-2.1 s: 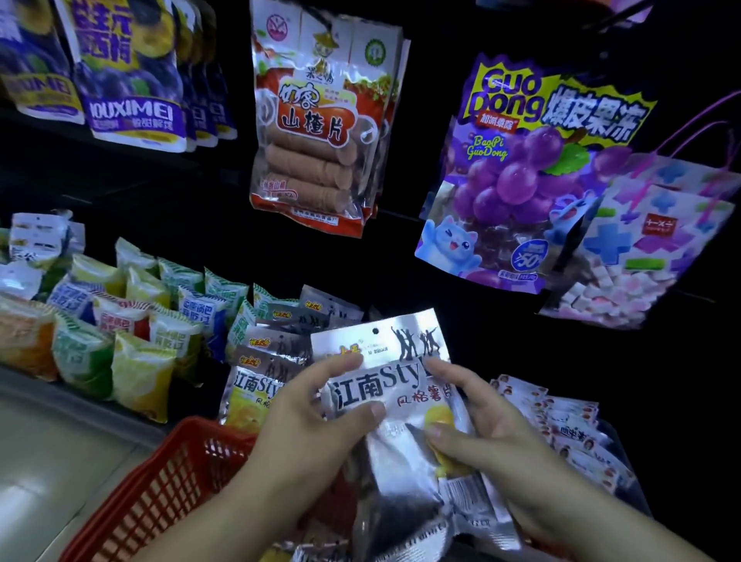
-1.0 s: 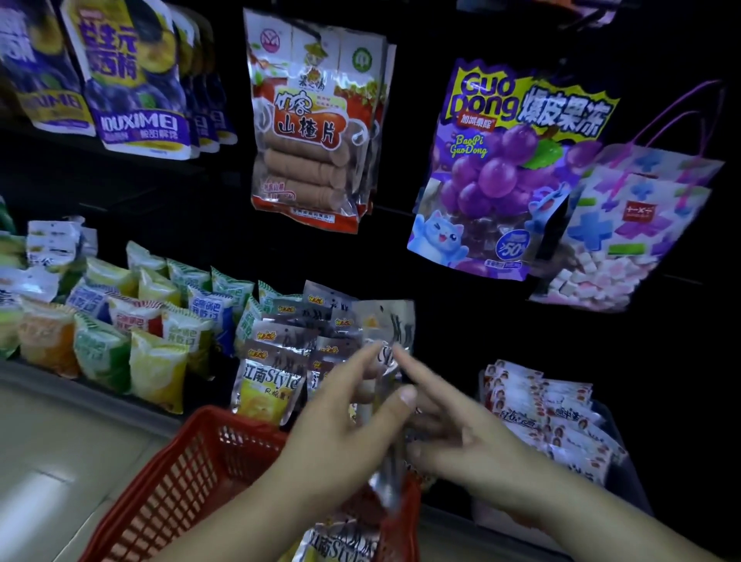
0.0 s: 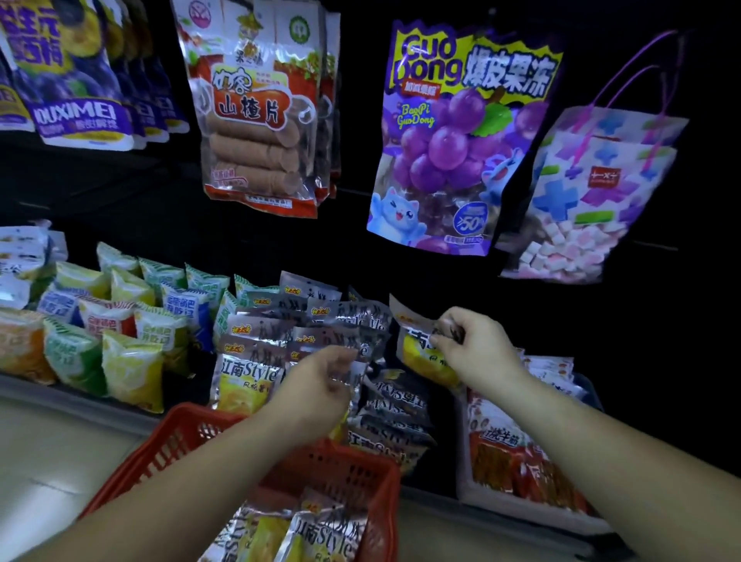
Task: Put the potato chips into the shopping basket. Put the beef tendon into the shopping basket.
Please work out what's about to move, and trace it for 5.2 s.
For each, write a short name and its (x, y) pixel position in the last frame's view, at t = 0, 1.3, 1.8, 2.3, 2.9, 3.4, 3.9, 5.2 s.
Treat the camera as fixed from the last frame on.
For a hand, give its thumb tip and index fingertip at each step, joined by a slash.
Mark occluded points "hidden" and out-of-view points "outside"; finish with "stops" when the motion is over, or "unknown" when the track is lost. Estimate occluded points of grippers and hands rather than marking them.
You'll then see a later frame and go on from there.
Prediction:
silver and yellow potato chip bag: (426, 345) (410, 353) (435, 303) stops
silver and yellow potato chip bag: (399, 394) (399, 394) (409, 339) (424, 311) stops
stack of silver and yellow potato chip bags: (390, 438) (390, 438) (390, 438) (393, 422) (393, 399) (395, 406) stops
red and white beef tendon packet: hidden hidden hidden hidden hidden (494, 452) (494, 452) (476, 441)
left hand: (347, 382)/(355, 352) (386, 328)/(393, 316) (380, 493)/(391, 469) (384, 428)/(387, 424) (382, 384)/(388, 379) (463, 442)/(469, 434) (467, 458)/(487, 446) (463, 448)/(471, 431)
right hand: (430, 338)/(446, 343) (436, 345)/(438, 324) (411, 360)/(409, 340) (397, 426)/(392, 391) (402, 402)/(395, 367) (512, 448)/(511, 442) (529, 472)/(531, 462) (479, 428)/(493, 427)

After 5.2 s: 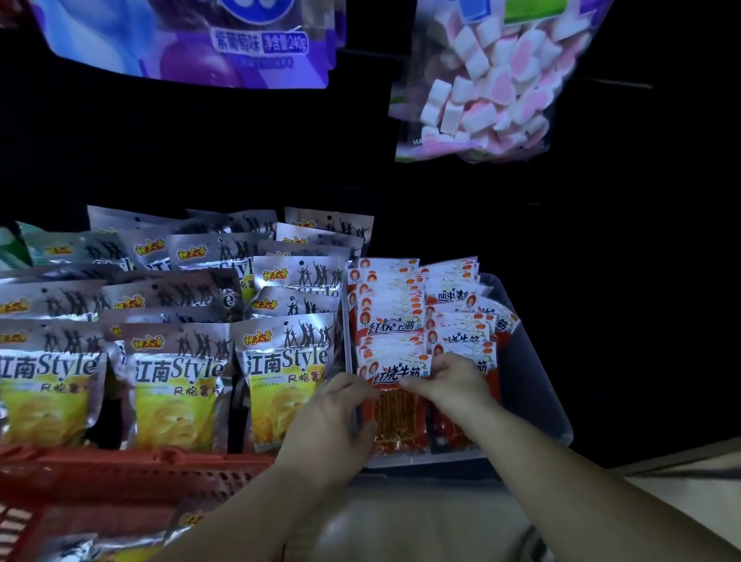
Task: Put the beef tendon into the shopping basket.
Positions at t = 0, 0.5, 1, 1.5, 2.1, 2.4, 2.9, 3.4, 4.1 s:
red and white beef tendon packet: (395, 402) (408, 390) (405, 364) (425, 365) (415, 347) (430, 380) (431, 429) (444, 393) (412, 379)
left hand: (373, 420)/(383, 394) (379, 399)/(370, 346) (380, 366)/(378, 342) (417, 448)/(393, 337) (394, 410)/(374, 320) (446, 442)/(487, 373) (398, 365)/(353, 280) (481, 429)/(455, 360) (376, 400)/(394, 368)
right hand: (399, 384)/(418, 378) (430, 361)/(449, 369) (424, 359)/(438, 293) (438, 407)/(441, 302) (463, 416)/(439, 320) (422, 348)/(427, 286) (438, 368)/(432, 299) (469, 347)/(443, 320) (434, 360)/(441, 361)

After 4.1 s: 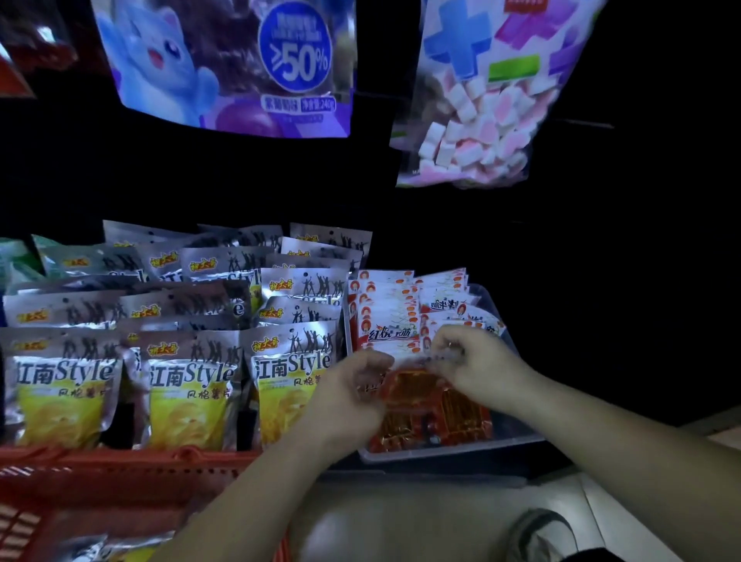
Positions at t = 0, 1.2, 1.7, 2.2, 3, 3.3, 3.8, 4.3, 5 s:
red and white beef tendon packet: (411, 380) (402, 417) (416, 442) (407, 449) (394, 445) (394, 447) (404, 444) hidden hidden
red and white beef tendon packet: (396, 426) (396, 426) (416, 417) (383, 382) (394, 389) (405, 395) (403, 393) (405, 387) (428, 485)
left hand: (379, 399)/(396, 370) (378, 406)/(386, 403) (391, 416)/(388, 428) (356, 367)/(355, 374) (375, 375)/(371, 390) (379, 381)/(377, 393) (376, 371)/(375, 380) (386, 381)/(368, 341) (413, 394)/(412, 315)
right hand: (430, 362)/(437, 363) (412, 411)/(416, 406) (426, 416)/(426, 409) (426, 453)/(415, 388) (407, 448)/(408, 452) (410, 459)/(403, 455) (419, 387)/(449, 390) (411, 370)/(423, 322) (444, 442)/(409, 342)

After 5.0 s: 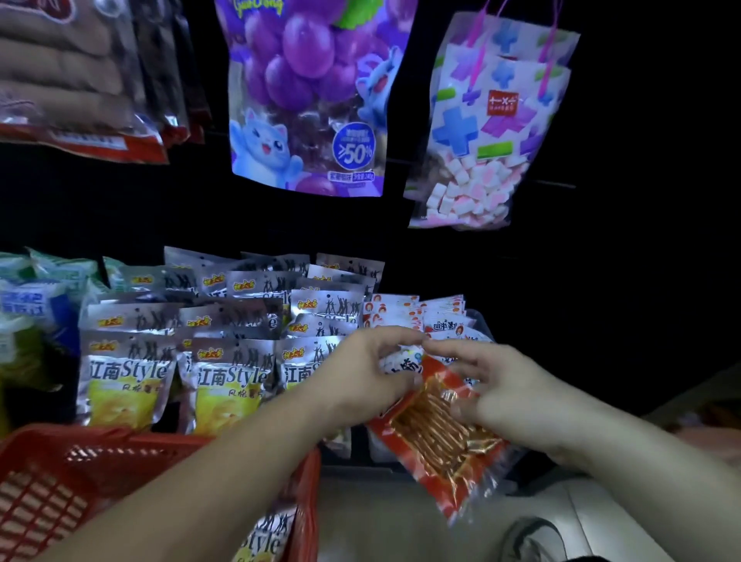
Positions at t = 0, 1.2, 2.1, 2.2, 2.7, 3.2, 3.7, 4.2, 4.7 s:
red and white beef tendon packet: (434, 429) (425, 328) (441, 389) (441, 390) (432, 351) (420, 369) (408, 436) (416, 444) (411, 439)
left hand: (423, 375)/(422, 321) (415, 370)/(404, 327) (421, 354)/(408, 306) (420, 357)/(400, 307) (414, 365)/(420, 334) (377, 374)/(383, 348) (374, 401)/(400, 397) (392, 428)/(415, 433) (380, 402)/(404, 405)
right hand: (445, 411)/(420, 339) (452, 380)/(436, 329) (450, 358)/(446, 313) (451, 357)/(451, 314) (462, 335)/(476, 288) (434, 362)/(437, 364) (420, 421)/(417, 424) (421, 436)/(412, 435) (431, 384)/(430, 411)

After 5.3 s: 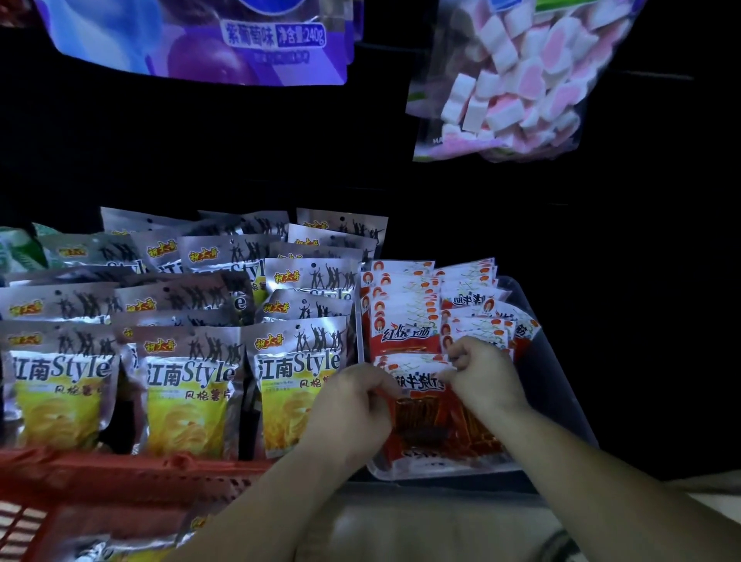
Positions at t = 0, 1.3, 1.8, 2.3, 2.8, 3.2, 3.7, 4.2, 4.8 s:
red and white beef tendon packet: (417, 406) (467, 405) (465, 377) (457, 376) (485, 389) (479, 430) (462, 402) (490, 400) (463, 419)
left hand: (369, 395)/(402, 395) (426, 387)/(379, 293) (433, 409)/(389, 278) (423, 415)/(422, 357) (444, 403)/(435, 289) (449, 429)/(418, 308) (434, 383)/(369, 290) (455, 405)/(413, 302) (424, 394)/(438, 384)
right hand: (436, 375)/(443, 358) (478, 399)/(514, 289) (494, 399)/(490, 297) (489, 411)/(473, 305) (490, 358)/(533, 262) (504, 381)/(508, 273) (492, 409)/(514, 290) (514, 399)/(520, 297) (506, 442)/(496, 379)

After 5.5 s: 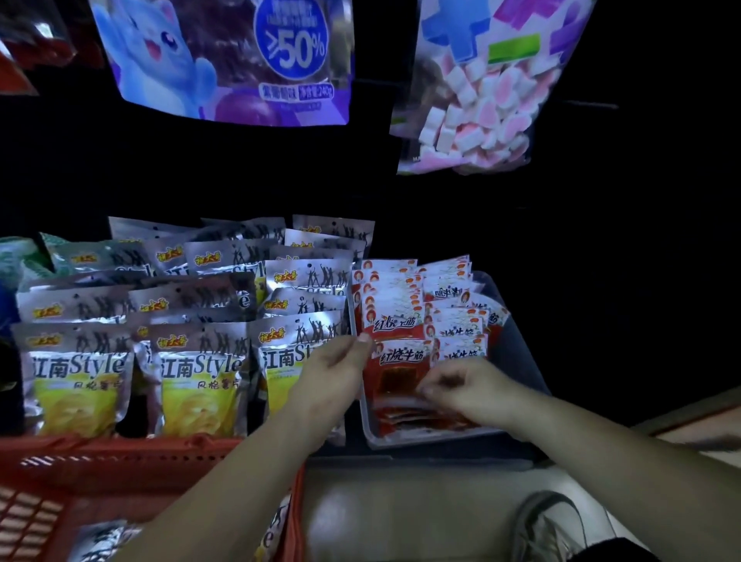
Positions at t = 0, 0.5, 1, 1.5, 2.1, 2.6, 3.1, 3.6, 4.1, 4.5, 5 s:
red and white beef tendon packet: (405, 415) (413, 415) (428, 415) (421, 415) hidden hidden hidden hidden hidden hidden hidden
red and white beef tendon packet: (401, 369) (403, 371) (401, 351) (422, 355) (452, 391) (421, 390) (409, 325) (434, 351) (445, 350) (437, 305) (417, 330)
left hand: (367, 332)/(383, 346) (361, 364)/(385, 368) (430, 421)/(417, 409) (398, 353)/(379, 340) (418, 346)/(400, 292) (383, 315)/(387, 300) (437, 323)/(437, 311) (422, 362)/(400, 255) (417, 350)/(382, 258) (422, 364)/(411, 292) (419, 335)/(402, 263)
right hand: (423, 390)/(419, 395) (411, 356)/(411, 333) (408, 327)/(419, 326) (418, 315)/(428, 305) (467, 361)/(477, 284) (435, 366)/(419, 297) (448, 329)/(438, 280) (455, 353)/(455, 263) (469, 338)/(485, 254) (457, 366)/(460, 278) (427, 371)/(424, 283)

